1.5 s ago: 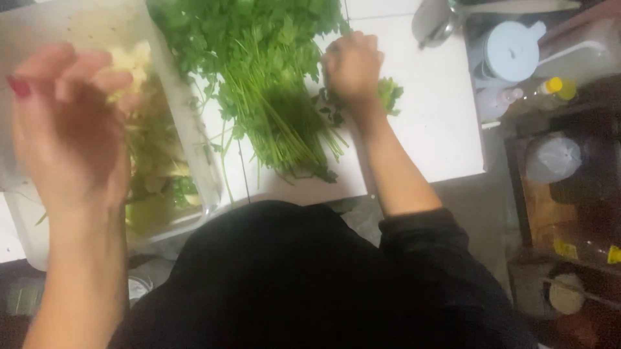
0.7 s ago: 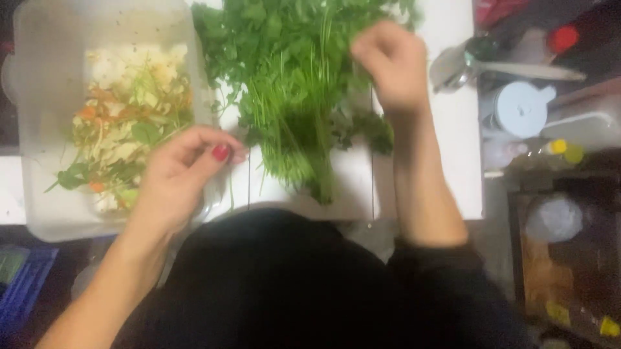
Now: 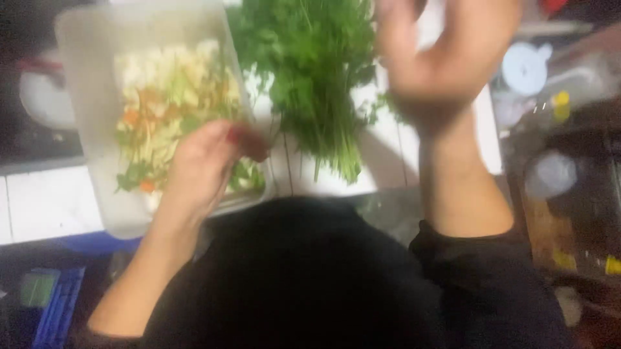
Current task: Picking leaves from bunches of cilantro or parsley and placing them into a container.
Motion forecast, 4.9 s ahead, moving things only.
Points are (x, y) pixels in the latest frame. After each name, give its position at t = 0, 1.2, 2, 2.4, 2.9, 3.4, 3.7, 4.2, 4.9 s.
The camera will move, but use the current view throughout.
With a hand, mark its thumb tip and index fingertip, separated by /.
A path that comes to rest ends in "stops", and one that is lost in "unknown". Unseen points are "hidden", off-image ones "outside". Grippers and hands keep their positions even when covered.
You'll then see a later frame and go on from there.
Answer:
long branching parsley stalk: (340, 24) (324, 17) (300, 64) (281, 81) (303, 50) (280, 51) (279, 45) (278, 120) (392, 68)
left hand: (241, 139)/(255, 136) (158, 121)/(128, 93) (246, 65)/(227, 1) (195, 66)/(190, 58) (142, 119)/(159, 96) (183, 105)/(178, 100) (206, 111)/(203, 118) (232, 124)/(232, 130) (198, 109)/(213, 112)
right hand: outside outside (308, 16)/(309, 10) (279, 53)/(279, 41) outside outside outside (294, 108)/(273, 125) (398, 53)/(383, 79)

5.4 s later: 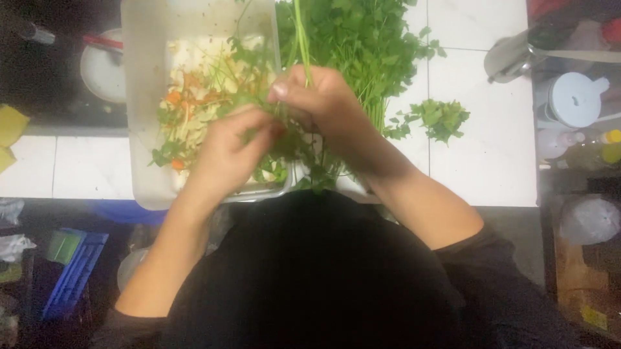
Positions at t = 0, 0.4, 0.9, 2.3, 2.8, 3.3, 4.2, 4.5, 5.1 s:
long branching parsley stalk: (306, 82) (309, 79) (318, 59) (331, 53) (331, 60) (319, 69) (388, 16) (366, 35) (369, 23)
handful of parsley leaves: (272, 136) (267, 134) (274, 120) (268, 117) (265, 117) (260, 121) (250, 129) (276, 104) (288, 133)
left hand: (274, 132)/(279, 130) (259, 104)/(260, 103) (299, 117)/(289, 103) (277, 107)/(281, 106) (283, 106)/(280, 108) (285, 110)/(297, 103) (257, 93)/(263, 96) (308, 98)/(299, 66) (302, 113)/(303, 112)
right hand: (276, 87)/(280, 107) (290, 77)/(284, 106) (299, 53)/(292, 71) (301, 69)/(294, 62) (301, 68)/(302, 62) (294, 74)/(271, 73) outside/(357, 17) (342, 19)/(334, 29) (361, 8)/(336, 39)

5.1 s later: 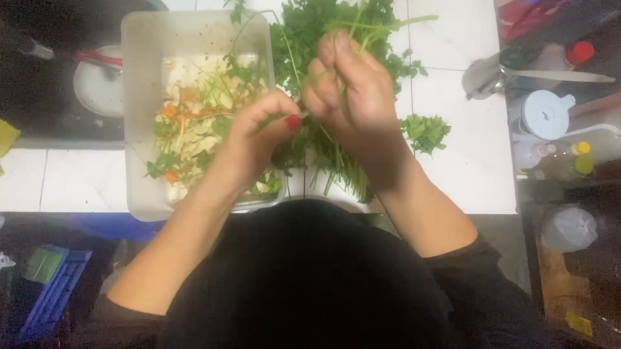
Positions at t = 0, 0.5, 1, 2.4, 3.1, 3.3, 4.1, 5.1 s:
long branching parsley stalk: (354, 48) (392, 62) (379, 72) (241, 95) (234, 130) (234, 130) hidden hidden
handful of parsley leaves: (283, 145) (260, 140) (290, 163) (68, 191) (160, 198) (172, 196) (227, 147) (187, 139)
thin wispy parsley sprig: (275, 16) (275, 16) (275, 16) hidden (264, 21) (262, 25) (253, 98) (272, 58)
left hand: (297, 127)/(297, 126) (275, 113)/(265, 130) (302, 142)/(293, 147) (12, 195)/(37, 210) (129, 184)/(122, 181) (146, 180)/(145, 180) (226, 110)/(234, 93) (163, 96)/(176, 99)
right hand: (347, 36)/(326, 62) (415, 1)/(421, 39) (420, 11)/(435, 37) (208, 142)/(229, 161) (267, 25)/(268, 0) (267, 22)/(267, 19) (262, 101)/(283, 108) (301, 29)/(298, 56)

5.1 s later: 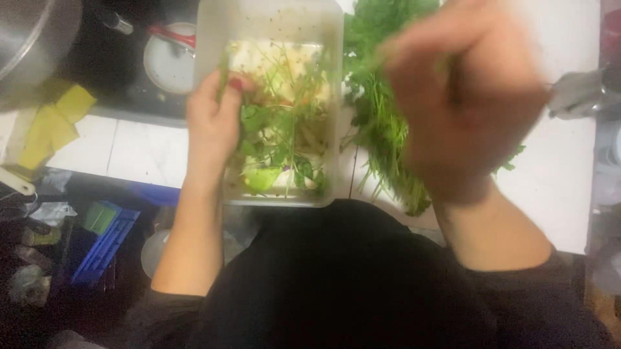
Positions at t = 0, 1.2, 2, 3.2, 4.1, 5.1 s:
handful of parsley leaves: (250, 126) (263, 159) (475, 160) (514, 143) hidden hidden
leafy parsley sprig: hidden hidden hidden (423, 133) (375, 114) (401, 121)
left hand: (236, 81)/(247, 85) (236, 119)/(247, 129) (497, 155)/(492, 158) (373, 154)/(375, 149) (385, 135)/(394, 124) (398, 138)/(406, 139)
right hand: (415, 30)/(400, 59) (310, 81)/(319, 57) (472, 142)/(475, 131) (413, 142)/(430, 146) (417, 150)/(414, 146) (421, 142)/(422, 119)

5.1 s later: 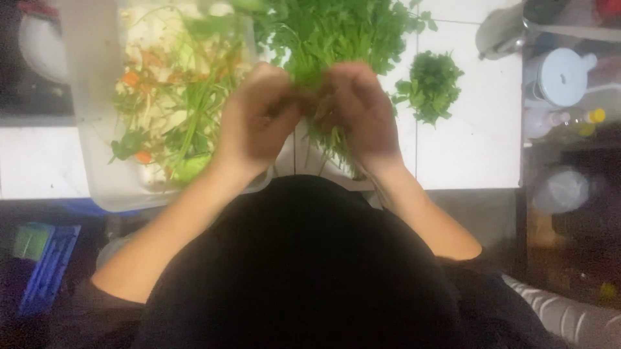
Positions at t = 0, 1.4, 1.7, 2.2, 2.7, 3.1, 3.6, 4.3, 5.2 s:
leafy parsley sprig: (301, 82) (361, 104) (350, 103) (352, 105) (234, 86) hidden hidden hidden hidden
leafy parsley sprig: hidden hidden hidden hidden hidden (378, 69) (446, 73) (373, 78) (326, 95)
left hand: (301, 103)/(310, 102) (350, 115)/(352, 75) (336, 107)/(337, 110) (324, 121)/(322, 121) (221, 85)/(221, 86) (230, 103)/(221, 54) (337, 109)/(343, 95) (295, 97)/(294, 91) (278, 106)/(272, 103)
right hand: (327, 102)/(325, 76) (382, 110)/(381, 99) (420, 93)/(413, 85) (386, 96)/(389, 83) (426, 69)/(410, 77) (343, 80)/(364, 81) (349, 103)/(347, 101) (364, 98)/(361, 97) (443, 30)/(439, 37)

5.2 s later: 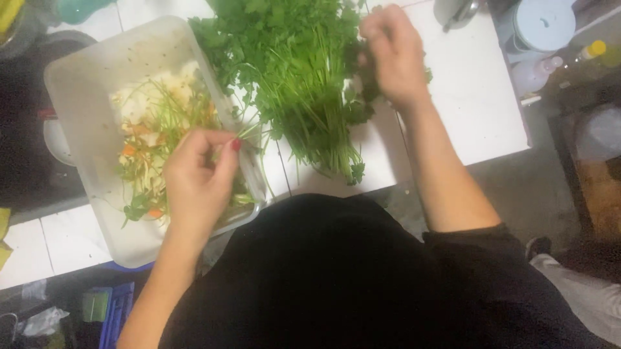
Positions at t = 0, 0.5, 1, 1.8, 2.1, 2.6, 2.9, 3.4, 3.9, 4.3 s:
leafy parsley sprig: (254, 128) (251, 116) (261, 134) (251, 123) (218, 138) (176, 169) (176, 169) hidden hidden hidden
thick leafy parsley stalk: hidden hidden hidden hidden hidden hidden (329, 64) (286, 43) (265, 38) (160, 44)
left hand: (234, 143)/(229, 141) (205, 139)/(201, 135) (235, 152)/(233, 150) (206, 147)/(202, 144) (167, 150)/(164, 151) (157, 160)/(140, 134) (161, 159)/(137, 127) (266, 98)/(283, 76) (246, 90)/(258, 79) (89, 93)/(101, 90)
right hand: (371, 28)/(369, 34) (333, 97)/(337, 101) (338, 72)/(341, 85) (334, 116)/(340, 121) (348, 128)/(342, 134) (351, 70)/(358, 60) (328, 82)/(337, 85) (311, 96)/(312, 65) (298, 77)/(293, 61) (303, 66)/(301, 67)

